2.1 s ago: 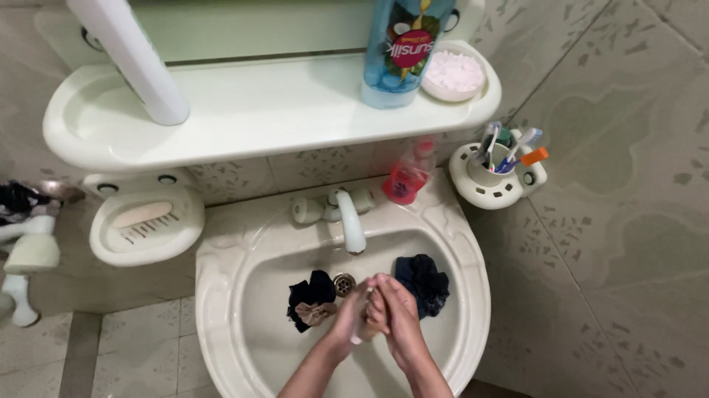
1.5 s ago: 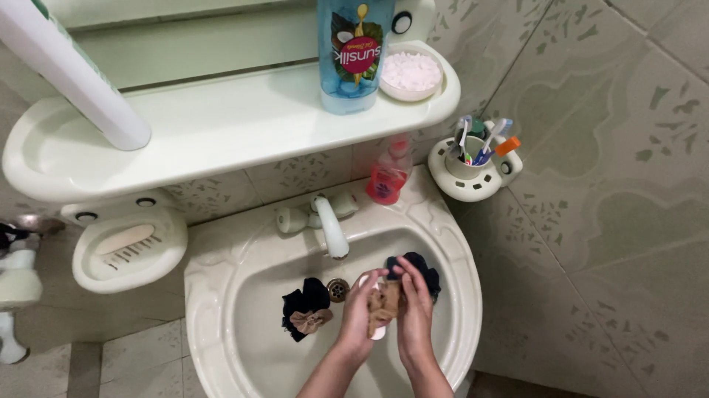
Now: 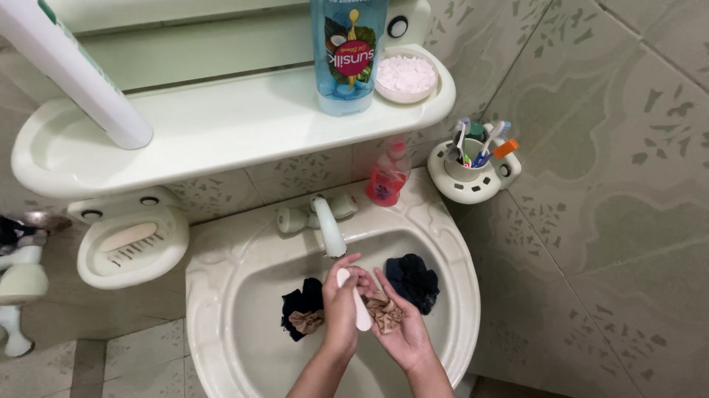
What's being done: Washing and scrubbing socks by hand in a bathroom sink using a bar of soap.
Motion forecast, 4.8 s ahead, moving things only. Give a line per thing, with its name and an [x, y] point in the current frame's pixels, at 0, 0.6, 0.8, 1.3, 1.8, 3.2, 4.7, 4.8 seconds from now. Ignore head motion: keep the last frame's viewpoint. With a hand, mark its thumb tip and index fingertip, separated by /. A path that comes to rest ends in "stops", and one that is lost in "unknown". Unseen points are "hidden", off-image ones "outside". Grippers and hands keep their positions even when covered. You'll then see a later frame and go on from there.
pale pink soap bar: [354, 301] [384, 289] [356, 278] [391, 291] [350, 309] [279, 323] stops
tan sheer sock: [383, 313] [380, 315] [379, 316] [372, 317] [365, 318] [370, 294] hidden hidden
left hand: [357, 274]/[360, 257] [395, 285]/[391, 260] [366, 264]/[367, 249] [404, 279]/[411, 264] [359, 286]/[350, 263] [367, 286]/[392, 293] [374, 293]/[369, 301] [374, 295]/[368, 296]
right hand: [389, 285]/[375, 270] [391, 288]/[367, 281] [386, 289]/[370, 283] [395, 284]/[370, 274] [372, 297]/[357, 306] [381, 277]/[377, 283] [416, 293]/[410, 281] [424, 295]/[417, 283]

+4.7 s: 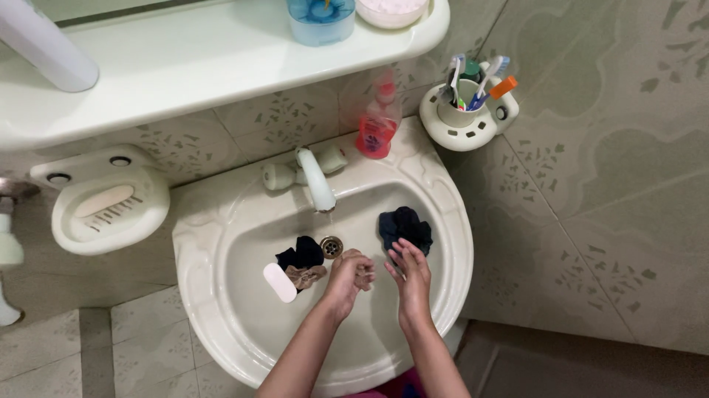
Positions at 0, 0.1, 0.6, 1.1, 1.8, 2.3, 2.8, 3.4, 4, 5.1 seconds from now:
tan sheer sock: hidden hidden [422, 241] [401, 242] stops
beige-brown sheer sock: [306, 275] [306, 275] [306, 275] [306, 275] [275, 286] [340, 272] [388, 236] [375, 227] [354, 240] [364, 270]
left hand: [367, 254]/[362, 261] [367, 256]/[360, 256] [410, 258]/[397, 247] [294, 293]/[289, 267] [283, 311]/[274, 283] [341, 267]/[343, 258] [373, 271]/[370, 260] [359, 241]/[358, 244] [357, 253]/[357, 248] [340, 253]/[320, 255]
right hand: [409, 251]/[402, 240] [417, 253]/[410, 242] [444, 254]/[446, 241] [364, 253]/[357, 246] [306, 310]/[297, 301] [366, 254]/[364, 247] [395, 241]/[395, 219] [405, 227]/[395, 225] [369, 244]/[366, 234] [398, 265]/[382, 257]

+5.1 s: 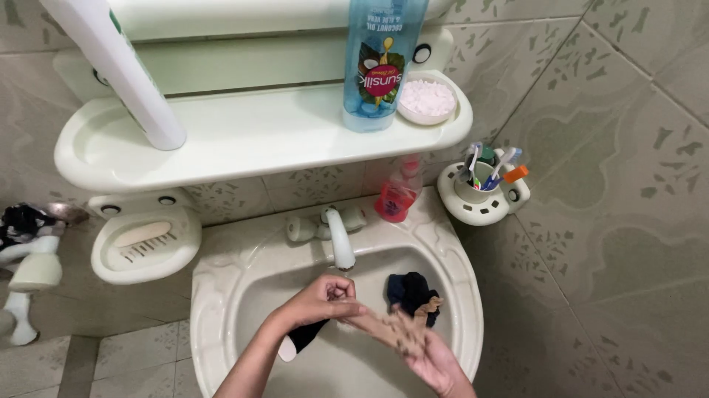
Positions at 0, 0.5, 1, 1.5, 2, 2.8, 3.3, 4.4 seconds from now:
beige-brown sheer sock: [388, 329] [385, 338] [430, 347] [395, 316] [399, 302] [390, 300] [396, 308] [403, 311]
left hand: [363, 309]/[342, 309] [392, 296]/[362, 305] [383, 307]/[371, 328] [407, 338]/[391, 327] [402, 331]/[396, 320] [419, 334]/[413, 327] [425, 354]/[414, 346] [429, 354]/[426, 352]
right hand: [413, 327]/[397, 317] [393, 345]/[379, 328] [444, 352]/[418, 342] [408, 308]/[388, 303] [412, 306]/[401, 287] [395, 280]/[386, 273] [385, 285]/[373, 293] [396, 278]/[390, 275]

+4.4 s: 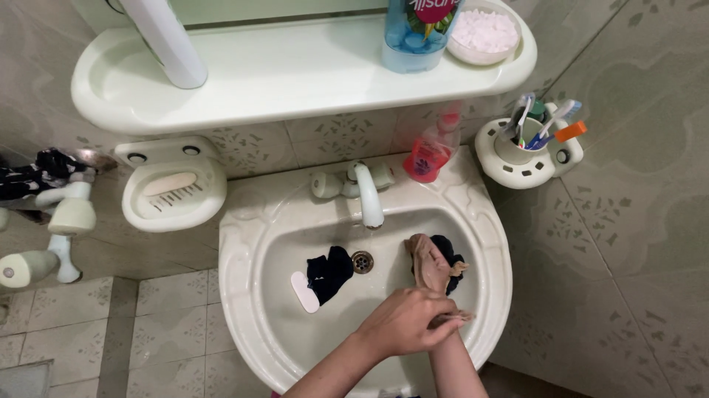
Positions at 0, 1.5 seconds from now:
pale pink soap bar: [305, 292] [316, 312]
beige-brown sheer sock: [430, 274] [418, 284]
left hand: [459, 322]/[455, 319] [325, 314]/[323, 281]
right hand: [423, 240]/[416, 236] [429, 247]/[400, 243]

